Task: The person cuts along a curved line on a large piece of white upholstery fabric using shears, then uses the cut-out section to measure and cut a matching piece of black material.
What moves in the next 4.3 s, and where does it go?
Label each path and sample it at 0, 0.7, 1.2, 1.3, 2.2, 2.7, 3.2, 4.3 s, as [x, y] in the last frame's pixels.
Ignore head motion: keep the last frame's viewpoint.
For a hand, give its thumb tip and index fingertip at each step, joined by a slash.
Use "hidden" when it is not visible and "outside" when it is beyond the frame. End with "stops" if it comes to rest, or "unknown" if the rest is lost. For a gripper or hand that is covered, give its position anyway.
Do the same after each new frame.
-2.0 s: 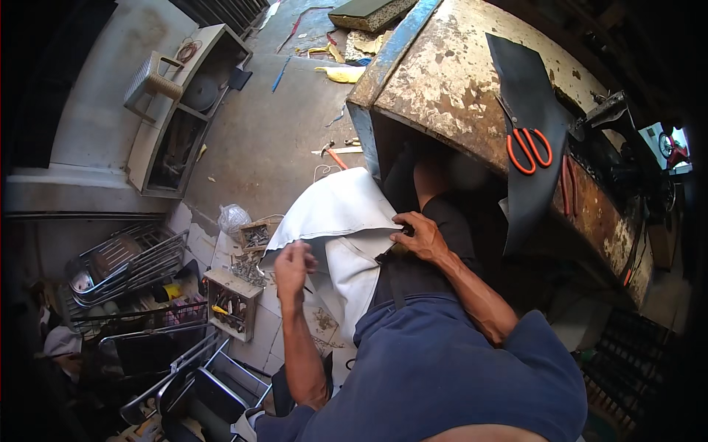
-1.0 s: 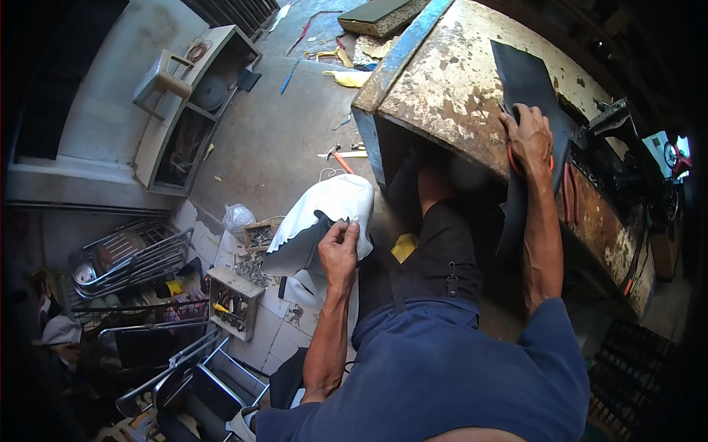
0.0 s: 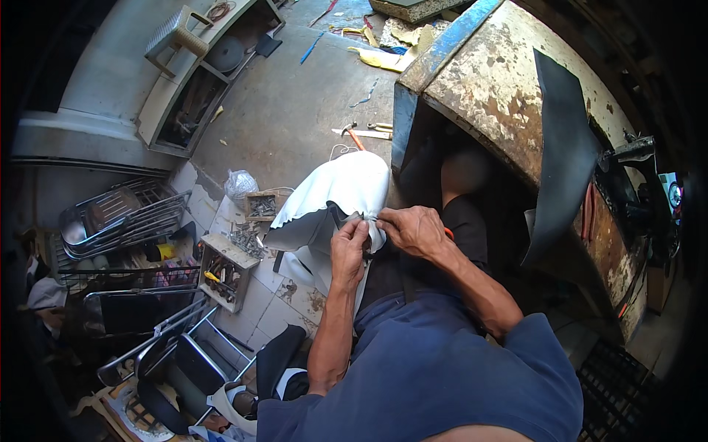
white upholstery fabric: [332, 204] [330, 204] [333, 205] [332, 205] [330, 205] [332, 205] [342, 204] [346, 210]
orange-handled shears: [446, 233] [441, 221] [444, 222] [444, 220] [439, 215] [439, 223] hidden [426, 273]
left hand: [365, 221]/[371, 221] [364, 222]/[372, 224] [368, 223]/[374, 227] [369, 223]/[374, 227] [367, 225]/[373, 230] [370, 225]/[375, 232] [373, 220]/[383, 234] [391, 229]/[392, 233]
right hand: [380, 224]/[384, 220] [382, 227]/[384, 222] [387, 227]/[391, 224] [389, 227]/[391, 225] [385, 227]/[386, 223] [382, 229]/[383, 227] [411, 214]/[411, 212] [403, 229]/[408, 234]

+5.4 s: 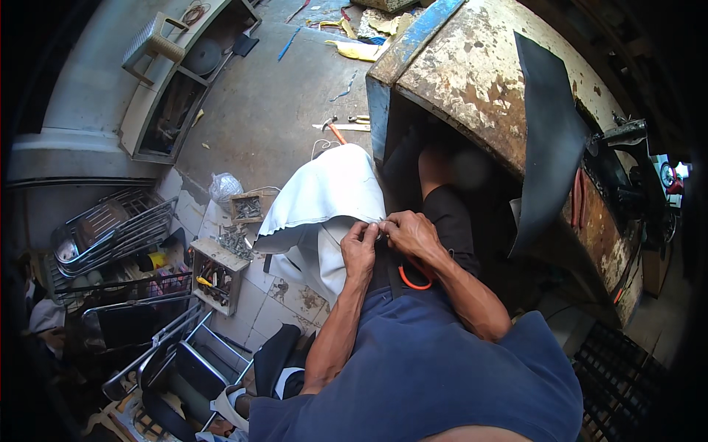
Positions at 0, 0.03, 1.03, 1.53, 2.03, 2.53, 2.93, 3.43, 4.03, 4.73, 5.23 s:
white upholstery fabric: [327, 208] [328, 208] [328, 206] [325, 206] [319, 208] [315, 199] [314, 200] [314, 202] [317, 198] [319, 203] [328, 211]
orange-handled shears: [409, 269] [408, 269] [399, 265] [546, 138] [533, 125] stops
left hand: [375, 224]/[377, 227] [375, 224]/[377, 227] [375, 223]/[377, 228] [372, 224]/[376, 229] [367, 222]/[370, 223] [336, 215]/[335, 216] [333, 215]/[328, 210] [370, 220]/[365, 217] [361, 211]/[363, 211] [327, 249]/[329, 252] [284, 253]/[276, 249]
right hand: [385, 222]/[389, 230] [385, 223]/[389, 230] [392, 210]/[388, 222] [475, 100]/[475, 80] [376, 229]/[374, 227] [367, 191]/[369, 186] [365, 187]/[367, 182] [373, 202]/[373, 191] [378, 201]/[376, 192] [387, 201]/[387, 202] [400, 207]/[398, 198]

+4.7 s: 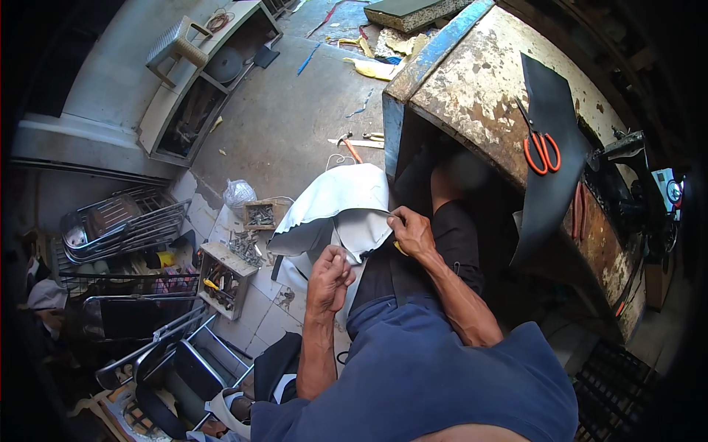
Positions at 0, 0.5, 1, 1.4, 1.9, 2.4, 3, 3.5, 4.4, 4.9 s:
white upholstery fabric: [334, 210] [342, 218] [331, 209] [331, 220] [359, 233] [378, 222] [368, 224] stops
left hand: [339, 253]/[341, 256] [297, 255]/[289, 251] [352, 223]/[352, 226] [359, 234]/[373, 238] [302, 283]/[280, 265] [326, 226]/[336, 215] [428, 253]/[426, 236] [423, 235]/[421, 242] [423, 260]/[420, 259] [420, 249]/[418, 249]
right hand: [399, 213]/[399, 214] [411, 219]/[409, 211] [384, 205]/[380, 197] [405, 202]/[400, 197] [451, 217]/[443, 209] [472, 243]/[461, 225] [462, 242]/[451, 226] [457, 242]/[449, 228] [452, 246]/[439, 226] [445, 246]/[437, 234]

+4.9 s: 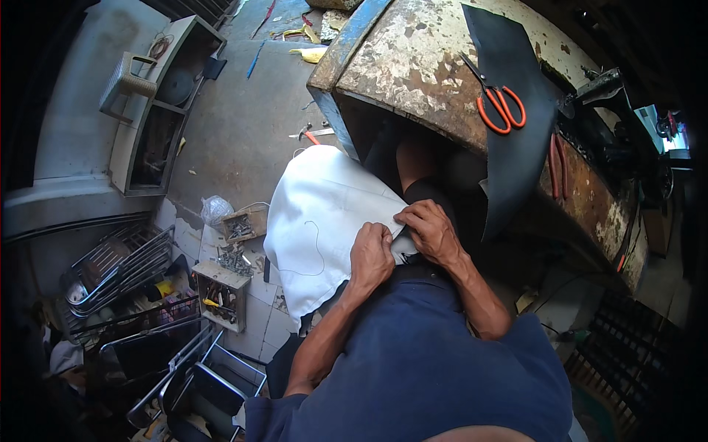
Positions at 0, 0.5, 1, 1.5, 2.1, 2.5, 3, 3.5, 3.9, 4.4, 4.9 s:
orange-handled shears: [494, 98] [494, 98] [494, 98] [494, 98] [494, 98] [494, 98] [494, 98] [494, 98] [494, 98] [490, 89] [411, 250]
left hand: [388, 236]/[386, 235] [375, 236]/[374, 240] [284, 287]/[288, 295] [394, 242]/[407, 243] [398, 251]/[391, 232] [365, 219]/[366, 219] [368, 220]/[364, 215] [354, 226]/[351, 229] [371, 225]/[368, 218] [387, 258]/[399, 260] [345, 262]/[360, 264]
right hand: [414, 227]/[402, 218] [416, 222]/[407, 214] [427, 213]/[417, 207] [408, 224]/[401, 215] [409, 223]/[404, 209] [402, 207]/[400, 203] [397, 207]/[397, 209] [402, 202]/[401, 203] [399, 201]/[399, 196] [480, 74]/[492, 67] [366, 228]/[374, 223]

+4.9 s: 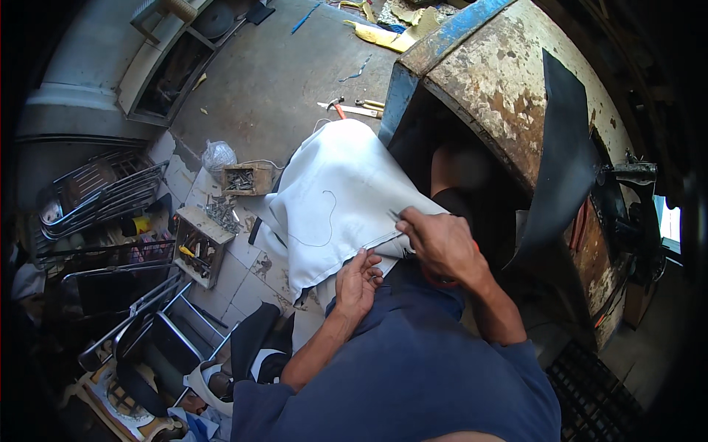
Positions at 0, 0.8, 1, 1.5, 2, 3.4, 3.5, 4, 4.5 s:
orange-handled shears: [437, 256] [423, 274] [423, 274] [407, 282] [424, 228] [407, 252] [411, 257] [426, 271] [427, 269]
left hand: [358, 248]/[371, 254] [363, 252]/[373, 259] [364, 252]/[373, 259] [365, 248]/[373, 256] [363, 253]/[369, 257] [373, 247]/[380, 247] stops
right hand: [407, 223]/[413, 221] [383, 250]/[392, 254] [384, 249]/[393, 253] [379, 247]/[386, 253] [428, 185]/[418, 201] [397, 215]/[393, 230] [394, 219]/[397, 231] [394, 242]/[399, 242] [394, 240]/[401, 243]

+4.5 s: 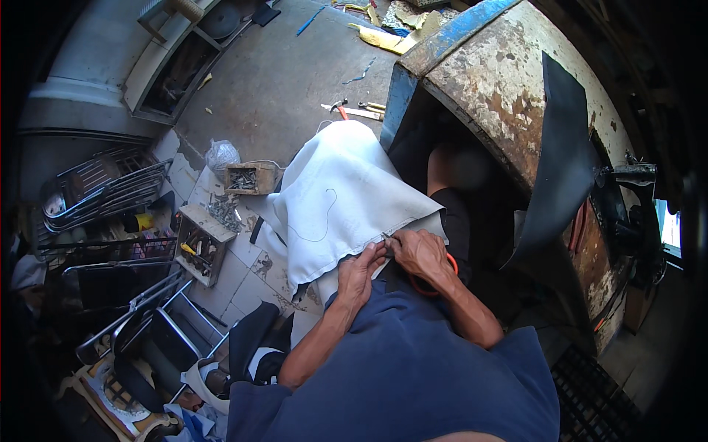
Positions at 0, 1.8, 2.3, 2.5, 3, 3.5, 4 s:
orange-handled shears: [426, 270] [438, 262] [430, 268] [430, 269] [421, 273] [425, 272] [420, 275]
right hand: [392, 240]/[400, 244] [429, 217]/[427, 224] [395, 234]/[402, 238] [393, 237]/[400, 237] [389, 237]/[394, 237] stops

